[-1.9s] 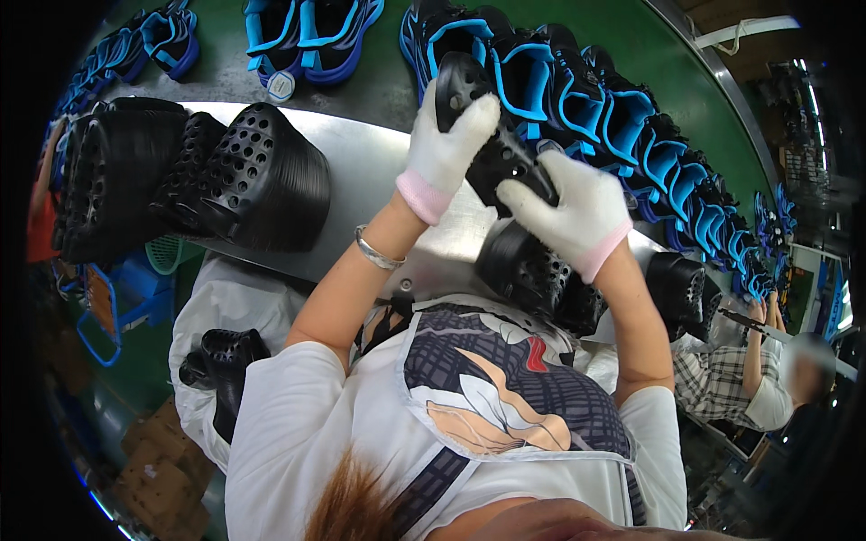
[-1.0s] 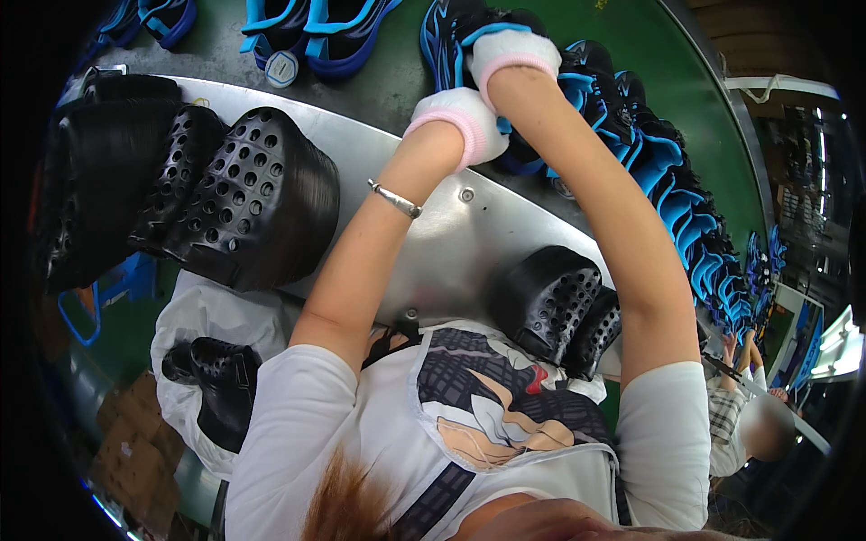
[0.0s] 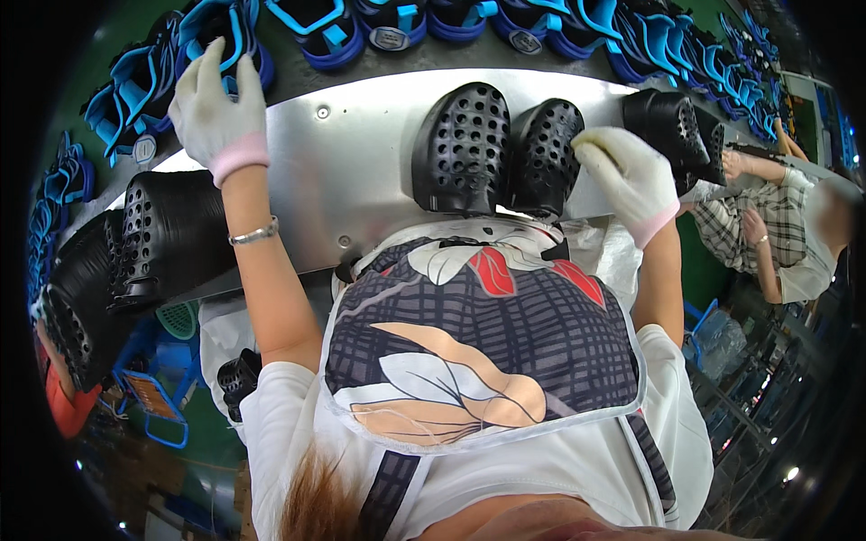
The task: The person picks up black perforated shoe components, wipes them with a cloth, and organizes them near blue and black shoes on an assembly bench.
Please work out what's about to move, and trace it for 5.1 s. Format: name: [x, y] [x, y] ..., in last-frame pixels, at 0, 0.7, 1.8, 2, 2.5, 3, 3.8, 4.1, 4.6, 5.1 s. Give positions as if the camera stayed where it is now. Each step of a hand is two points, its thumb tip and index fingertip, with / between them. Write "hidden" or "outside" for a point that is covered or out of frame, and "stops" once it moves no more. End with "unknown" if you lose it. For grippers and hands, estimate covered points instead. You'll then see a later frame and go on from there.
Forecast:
black perforated shoe insert: [548, 156] [544, 160] [315, 58] [295, 42] [288, 13] hidden hidden hidden hidden hidden
blue and black sneaker: [223, 51] [110, 120] [110, 120] [110, 120] [110, 120] [110, 120] [110, 120] [110, 120] hidden hidden
blue and black sneaker: [390, 20] [390, 20] [390, 20] [390, 20] [228, 22] [252, 17] [207, 32] [204, 45] [204, 45] [179, 57]
blue and black sneaker: hidden outside outside outside outside outside outside outside [320, 29] [265, 38]
blue and black sneaker: hidden outside outside outside outside outside outside outside [385, 2] [385, 2]
left hand: [249, 58]/[229, 40] [400, 100]/[399, 74] [317, 56]/[322, 40] [273, 41]/[300, 28] [301, 48]/[281, 40] [324, 36]/[313, 53] [312, 23]/[286, 6] [366, 27]/[340, 26] [289, 5]/outside [252, 8]/outside
right hand: [586, 152]/[581, 144] [542, 222]/[558, 158] [367, 125]/[409, 83] [327, 85]/[363, 53] outside [275, 14]/[295, 4] [382, 18]/outside [405, 24]/[437, 17] [439, 22]/outside [564, 204]/[573, 169]

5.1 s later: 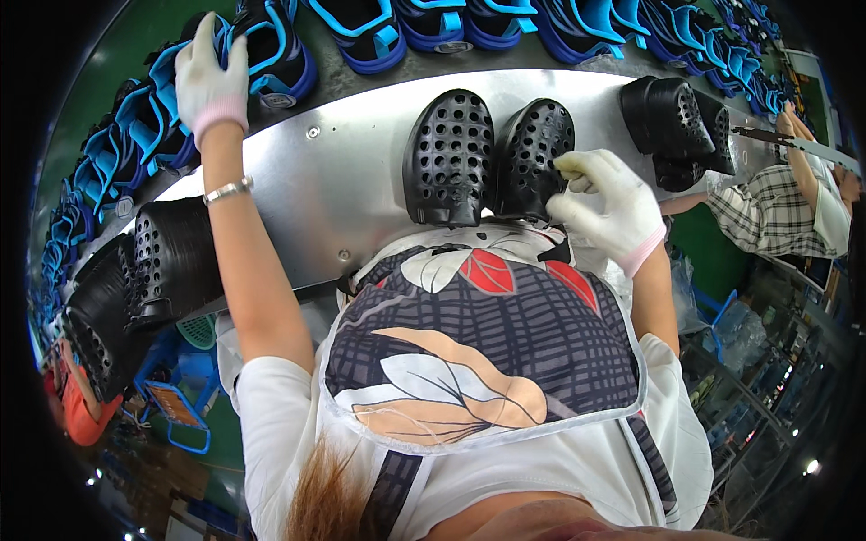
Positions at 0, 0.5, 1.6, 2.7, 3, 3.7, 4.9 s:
black perforated shoe insert: [537, 158] [534, 157] [343, 51] hidden hidden hidden hidden
blue and black sneaker: [359, 30] [359, 30] [359, 30] [307, 17] [315, 18] [245, 14] [277, 36]
left hand: [239, 36]/[210, 14] [363, 92]/[356, 55] [326, 50]/[351, 32] [365, 62]/[353, 58] [367, 61]/[348, 66] [295, 9]/[279, 37] [308, 74]/[286, 73]
right hand: [554, 206]/[564, 169] [543, 221]/[563, 165] [377, 113]/[414, 71] [338, 21]/[343, 12] [315, 8]/[337, 4] [438, 49]/[438, 41] [287, 25]/[283, 21]

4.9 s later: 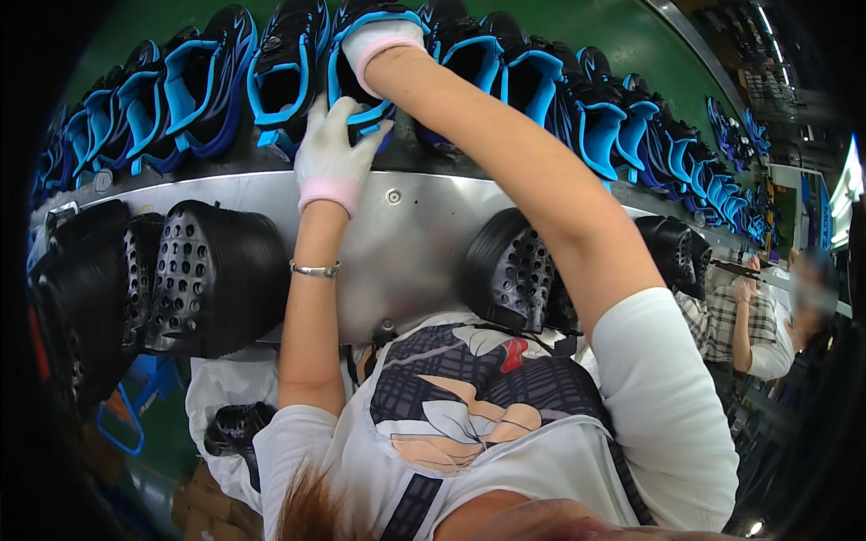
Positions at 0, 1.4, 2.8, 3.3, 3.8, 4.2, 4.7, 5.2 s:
black perforated shoe insert: hidden [75, 381] [61, 303] [500, 133] [359, 92] [365, 63] hidden hidden
blue and black sneaker: [368, 74] [217, 102] stops
blue and black sneaker: [457, 74] [457, 74] [457, 74] [457, 74] [457, 74] [335, 43] [335, 45] [308, 47]
left hand: [382, 126]/[358, 114] [288, 245]/[268, 206] [99, 389]/[57, 371] [454, 181]/[432, 88] [369, 97]/[383, 84] [370, 106]/[351, 74] [359, 103]/[347, 93] [342, 96]/[330, 81]
right hand: [369, 61]/[363, 54] [558, 308]/[555, 262] [544, 270]/[537, 234] [576, 143]/[513, 127] [404, 146]/[436, 128] [376, 52]/[434, 51] [342, 47]/[346, 34] [310, 60]/[325, 45]

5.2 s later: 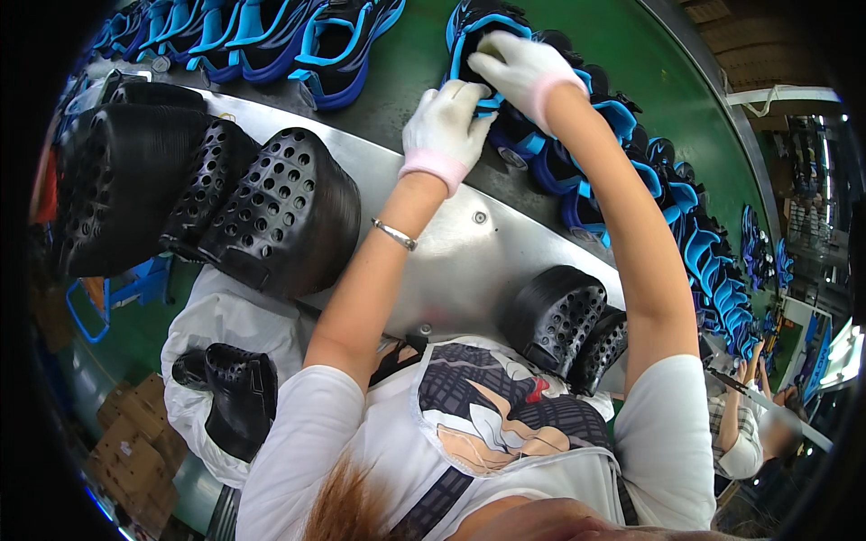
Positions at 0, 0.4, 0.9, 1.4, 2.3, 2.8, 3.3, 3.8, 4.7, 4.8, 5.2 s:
black perforated shoe insert: [566, 325] [566, 325] [566, 325] [566, 325] [566, 325] [566, 325] [566, 325] [595, 335] [535, 236] [542, 223] [558, 153]
blue and black sneaker: [480, 57] [357, 27] [354, 13] [348, 12] [373, 29] [373, 29] [373, 29] hidden hidden hidden hidden
blue and black sneaker: [498, 70] [498, 70] [498, 70] [498, 70] [498, 70] [498, 70] [455, 47] [422, 39] stops
blue and black sneaker: hidden [541, 97] [541, 97] [541, 97] [540, 91] [523, 103] [523, 109] [523, 109] [523, 109] [523, 109] [516, 105]
left hand: [486, 117]/[481, 98] [388, 22]/[341, 22] [349, 24]/[315, 8] [353, 17]/[315, 8] [567, 141]/[547, 114] [556, 46]/[523, 50] [507, 79]/[479, 33] [531, 137]/[502, 110] [539, 191]/[536, 171] [543, 179]/[541, 168] [523, 181]/[524, 154]
right hand: [477, 69]/[490, 63] [644, 282]/[643, 266] [620, 321]/[620, 307] [619, 318]/[619, 306] [544, 370]/[568, 338] [548, 373]/[572, 338] [549, 370]/[574, 340] [575, 377]/[601, 351] [548, 293]/[564, 257] [554, 279]/[574, 247] [580, 162]/[596, 154]

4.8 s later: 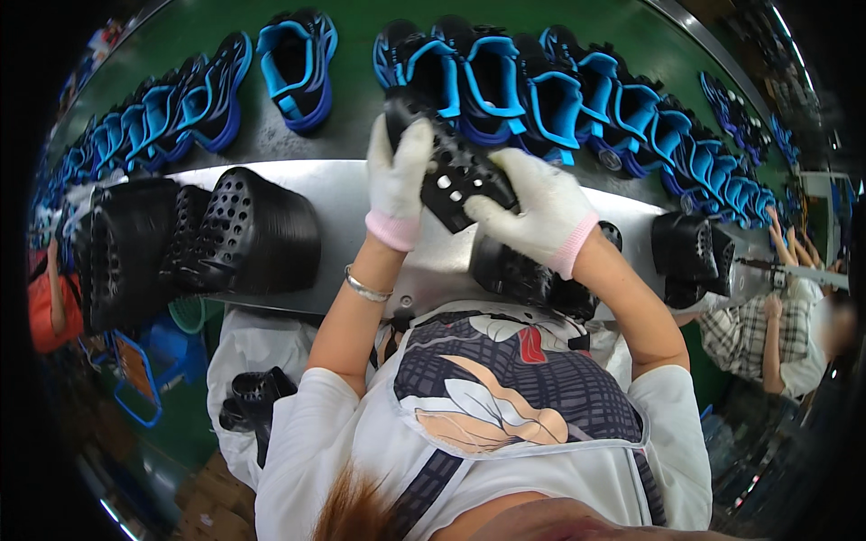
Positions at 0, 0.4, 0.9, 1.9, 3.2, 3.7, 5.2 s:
black perforated shoe insert: [447, 162] [451, 98] hidden hidden hidden hidden hidden
black perforated shoe insert: [602, 250] [602, 250] [602, 250] [602, 250] [602, 250] [590, 248] [421, 67]
blue and black sneaker: [419, 76] [409, 79] [404, 86] [387, 77] [214, 92] stops
blue and black sneaker: [548, 103] [548, 103] [548, 103] [548, 103] [548, 103] [548, 103] [404, 60]
left hand: [420, 122]/[423, 115] [432, 137]/[424, 115] [391, 88]/[383, 62] [423, 126]/[406, 112] [425, 135]/[424, 115] [499, 193]/[504, 171] [428, 116]/[414, 95]
right hand: [472, 206]/[492, 171] [460, 93]/[491, 82] [419, 94]/[423, 87] [375, 88]/[366, 76] [584, 301]/[599, 269] [583, 307]/[610, 258] [412, 60]/[463, 60]

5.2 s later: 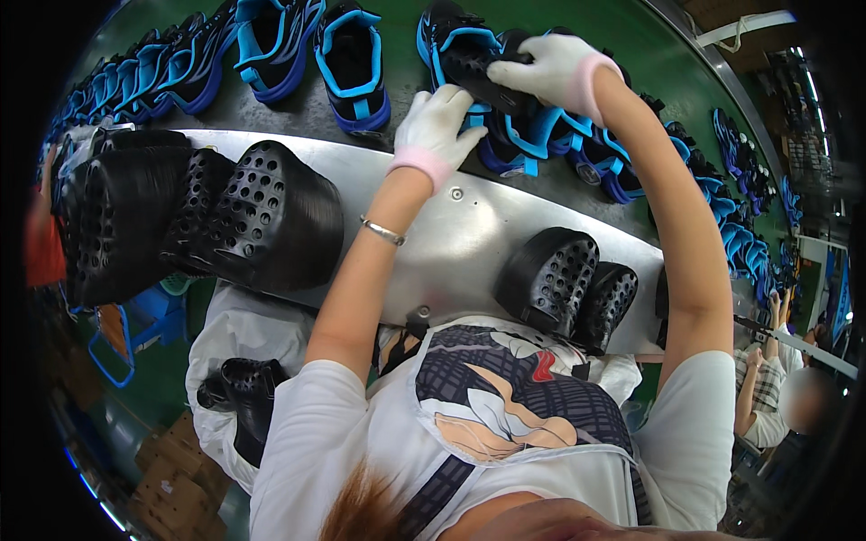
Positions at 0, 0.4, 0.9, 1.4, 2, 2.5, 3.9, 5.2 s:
black perforated shoe insert: [562, 281] [562, 281] [562, 281] [562, 281] [566, 271] [557, 251] [472, 82] hidden
blue and black sneaker: [457, 61] [452, 65] [444, 66] [400, 63] [374, 59] stops
blue and black sneaker: [521, 122] [521, 122] [521, 122] [521, 122] [501, 97] [520, 124] [454, 77] [441, 69]
left hand: [481, 128]/[471, 103] [482, 129]/[459, 130] [471, 123]/[448, 127] [411, 76]/[390, 58] [507, 136]/[483, 117] [554, 166]/[569, 178] [479, 135]/[470, 117] [461, 93]/[426, 104]
right hand: [491, 74]/[529, 83] [463, 76]/[464, 70] [446, 72]/[447, 61] [589, 201]/[594, 178] [561, 326]/[583, 295] [577, 331]/[603, 274] [491, 75]/[517, 81] [543, 161]/[545, 131]

